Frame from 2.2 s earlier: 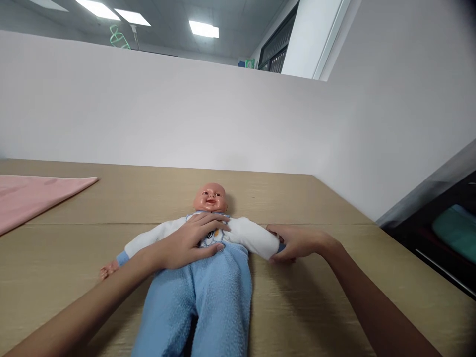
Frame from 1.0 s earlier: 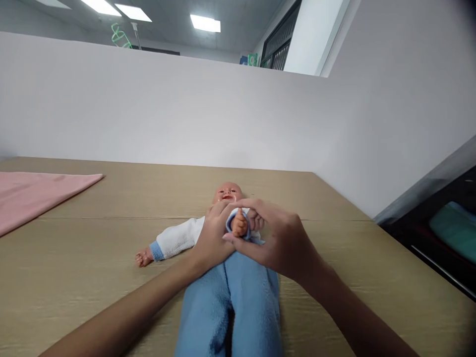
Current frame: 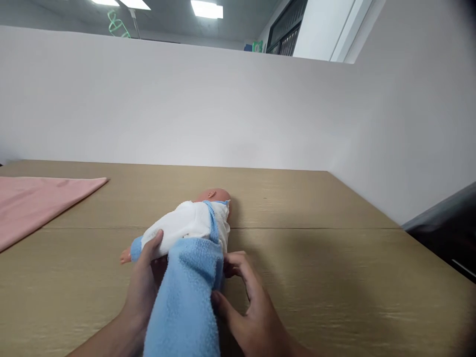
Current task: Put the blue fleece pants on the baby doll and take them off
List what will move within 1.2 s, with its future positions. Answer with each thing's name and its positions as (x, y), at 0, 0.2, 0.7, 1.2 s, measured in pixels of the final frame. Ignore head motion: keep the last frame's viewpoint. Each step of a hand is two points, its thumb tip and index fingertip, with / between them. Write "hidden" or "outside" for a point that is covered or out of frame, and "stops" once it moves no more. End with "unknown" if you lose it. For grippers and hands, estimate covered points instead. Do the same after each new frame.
baby doll in white outfit: (195, 230) (187, 227) (189, 226) (171, 220)
blue fleece pants: (186, 297) (172, 294) (190, 289) (175, 292)
left hand: (170, 231)/(186, 224) (163, 224)/(176, 217) (159, 223)/(167, 214) (157, 224)/(162, 222)
right hand: (209, 292)/(216, 264) (201, 272)/(211, 271) (206, 234)/(216, 229) (172, 227)/(173, 224)

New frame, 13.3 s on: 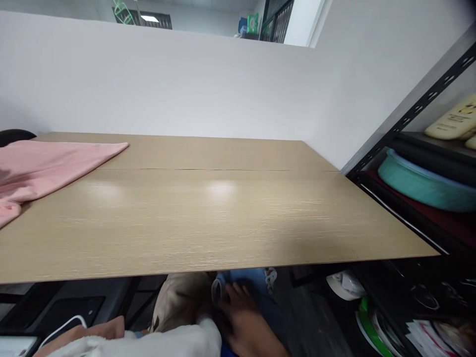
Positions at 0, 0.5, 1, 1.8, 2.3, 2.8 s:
baby doll in white outfit: hidden hidden (208, 284) (214, 220) (218, 206) (218, 196)

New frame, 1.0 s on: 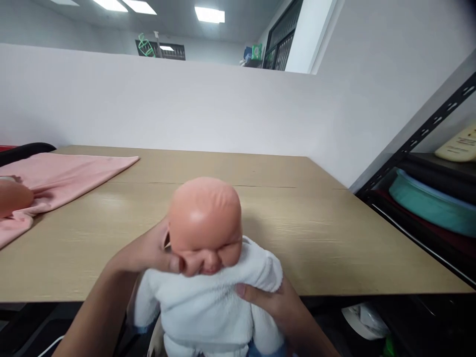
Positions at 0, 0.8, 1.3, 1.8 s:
baby doll in white outfit: (210, 312) (217, 237) (222, 222) (222, 211)
left hand: (178, 270)/(208, 223) (214, 176)/(227, 186) (217, 165)/(225, 172) unknown
right hand: (236, 288)/(237, 251) (239, 208)/(237, 209) (250, 199)/(249, 197) (253, 196)/(256, 196)

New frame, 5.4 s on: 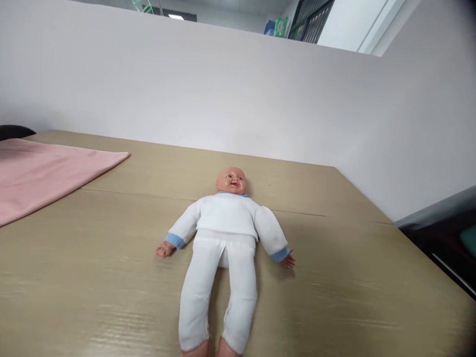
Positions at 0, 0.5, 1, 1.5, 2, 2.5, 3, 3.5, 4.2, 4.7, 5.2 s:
blue fleece pants: hidden outside outside (225, 331) (222, 275) (227, 284) (248, 291) (226, 294) (224, 308) (222, 294) (206, 352)

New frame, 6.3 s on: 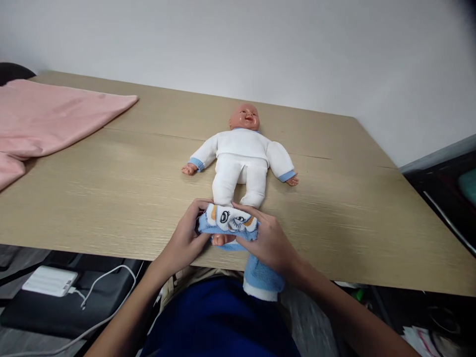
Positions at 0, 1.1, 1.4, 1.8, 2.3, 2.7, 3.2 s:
blue fleece pants: (242, 243) (237, 221) (243, 222) (249, 224) (255, 230) (254, 228) (250, 238)
left hand: (213, 226)/(217, 210) (205, 219)/(206, 198) (194, 189)/(194, 196) (252, 211)/(250, 202) (252, 232)/(259, 215) (269, 206)/(270, 196) (254, 230)/(258, 222)
right hand: (237, 232)/(230, 205) (253, 214)/(253, 208) (268, 206)/(257, 203) (268, 202)/(262, 208) (285, 212)/(288, 205) (274, 250)/(267, 222) (268, 275)/(263, 257)

